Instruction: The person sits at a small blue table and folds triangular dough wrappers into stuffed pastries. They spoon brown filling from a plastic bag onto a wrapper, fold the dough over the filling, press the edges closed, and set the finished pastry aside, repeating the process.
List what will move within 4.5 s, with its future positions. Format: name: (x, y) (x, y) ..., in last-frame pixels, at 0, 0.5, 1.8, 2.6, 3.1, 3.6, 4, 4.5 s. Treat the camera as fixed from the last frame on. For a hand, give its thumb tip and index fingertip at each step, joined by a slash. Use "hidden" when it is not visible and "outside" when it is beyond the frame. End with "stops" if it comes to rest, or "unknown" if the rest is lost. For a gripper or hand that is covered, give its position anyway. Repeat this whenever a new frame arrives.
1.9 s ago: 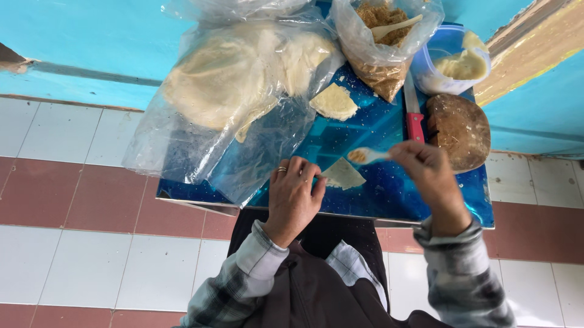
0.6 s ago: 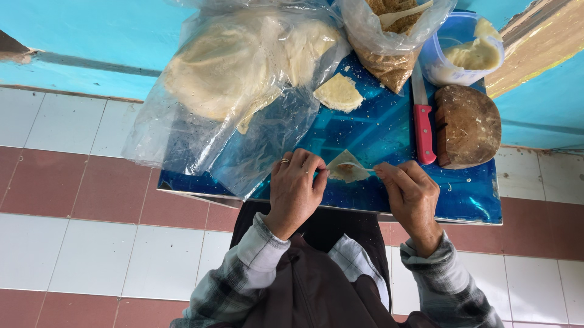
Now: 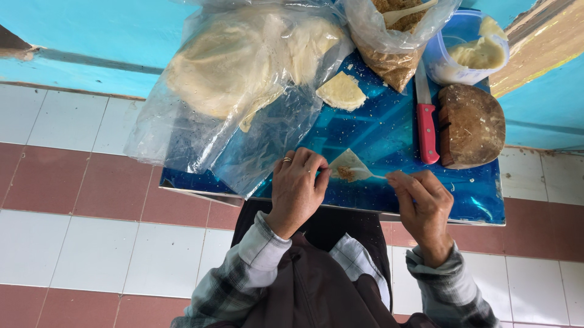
small white plastic spoon: (371, 175) (364, 173) hidden (420, 18) stops
left hand: (328, 170)/(321, 168) (327, 169)/(322, 167) (332, 174)/(328, 169) (341, 175)/(342, 162) (339, 173)/(343, 165) (341, 163)/(343, 161) (342, 161)/(340, 159) (340, 169)/(344, 159)
right hand: (391, 179)/(390, 174) (384, 176)/(383, 171) (423, 16)/(419, 9) (361, 169)/(370, 163) (354, 183)/(357, 169) (348, 179)/(354, 168) (349, 168)/(354, 159) (349, 167)/(352, 160)

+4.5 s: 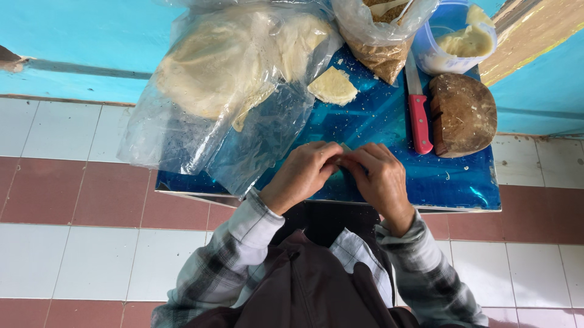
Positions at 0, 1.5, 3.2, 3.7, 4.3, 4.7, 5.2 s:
triangular dough wrapper: (342, 154) (344, 150) outside hidden hidden hidden hidden
triangular dough wrapper: hidden hidden hidden (339, 83) (337, 83) (344, 71) (411, 86)
left hand: (335, 164)/(338, 154) (340, 151)/(341, 148) (329, 132)/(334, 127) (327, 128)/(331, 123) (323, 118)/(328, 94) (329, 111)/(332, 88) (326, 114)/(332, 96)
right hand: (344, 162)/(347, 155) (351, 150)/(358, 141) (332, 11)/(331, 2) (345, 88)/(347, 82) (341, 85)/(344, 78) (346, 62)/(347, 62) (418, 84)/(415, 83)

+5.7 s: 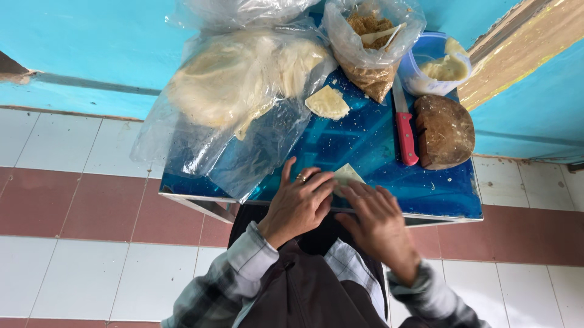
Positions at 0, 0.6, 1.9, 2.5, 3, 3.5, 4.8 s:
right hand: (345, 210)/(351, 185) (430, 103)/(438, 83) (369, 188)/(347, 171) (368, 188)/(346, 173) (377, 193)/(355, 182) (411, 75)/(403, 65) (416, 42)/(412, 45)

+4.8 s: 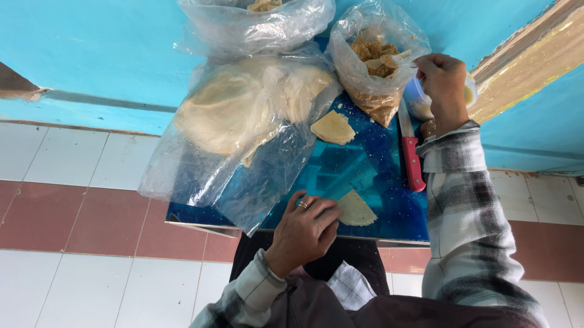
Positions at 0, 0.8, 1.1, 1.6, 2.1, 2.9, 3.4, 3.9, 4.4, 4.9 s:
small white plastic spoon: (403, 64) (364, 212) (364, 211) (384, 194) (383, 169) (388, 173) stops
triangular dough wrapper: (355, 210) (355, 210) (355, 210) (355, 210) (355, 210) (354, 210) (351, 210) (349, 202) (350, 200) (353, 197)
left hand: (332, 223)/(338, 212) (331, 204)/(326, 203) (330, 209)/(324, 203) (331, 207)/(325, 207) (342, 211)/(335, 198) (338, 217)/(344, 195) (342, 221)/(351, 197) (343, 200)/(347, 192) (344, 206)/(344, 196) (344, 194)/(342, 193)
right hand: (421, 59)/(417, 62) (379, 210)/(375, 205) (378, 216)/(376, 209) (407, 201)/(404, 193) (391, 182)/(397, 172) (365, 213)/(372, 211) (354, 226)/(360, 213) (348, 207)/(352, 200) (349, 206)/(351, 198) (355, 208)/(355, 202)

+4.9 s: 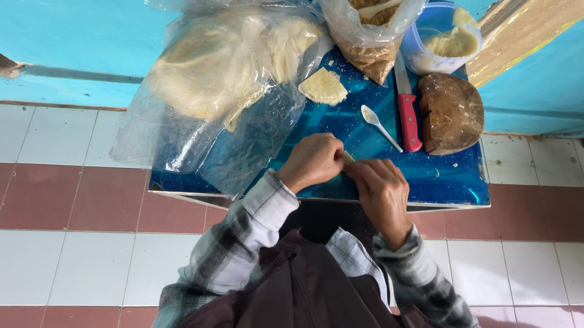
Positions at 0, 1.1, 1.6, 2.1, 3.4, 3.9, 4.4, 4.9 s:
triangular dough wrapper: (347, 159) (346, 154) (353, 130) hidden hidden hidden hidden hidden
triangular dough wrapper: hidden hidden hidden hidden (332, 83) (324, 65) (323, 67) (341, 125)
left hand: (340, 158)/(338, 158) (342, 155)/(343, 153) (339, 126)/(338, 126) outside (325, 75)/(323, 78) (317, 53)/(314, 53) (329, 60)/(324, 59) (346, 134)/(339, 129)
right hand: (350, 172)/(351, 166) (349, 168)/(354, 151) (364, 150)/(373, 124) (387, 163)/(391, 147) (373, 134)/(372, 120) (334, 116)/(324, 94) (339, 83)/(344, 75) (353, 138)/(351, 128)

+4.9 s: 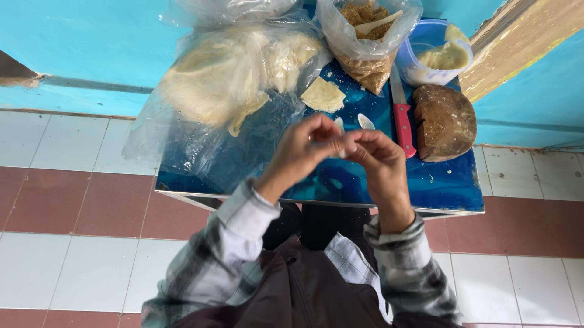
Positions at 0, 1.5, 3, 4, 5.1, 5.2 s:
triangular dough wrapper: (340, 133) (342, 185) (328, 174) (325, 182) stops
pale dough wrapper piece: hidden hidden (413, 187) (336, 166) (330, 170) (332, 172)
left hand: (344, 141)/(338, 137) (324, 180)/(329, 176) (324, 207)/(324, 190) (320, 200)/(320, 189) (310, 178)/(313, 162) (311, 178)/(315, 160)
right hand: (352, 145)/(350, 136) (359, 187)/(354, 168) (424, 187)/(422, 180) (349, 187)/(332, 169) (342, 187)/(336, 177) (348, 183)/(343, 175)

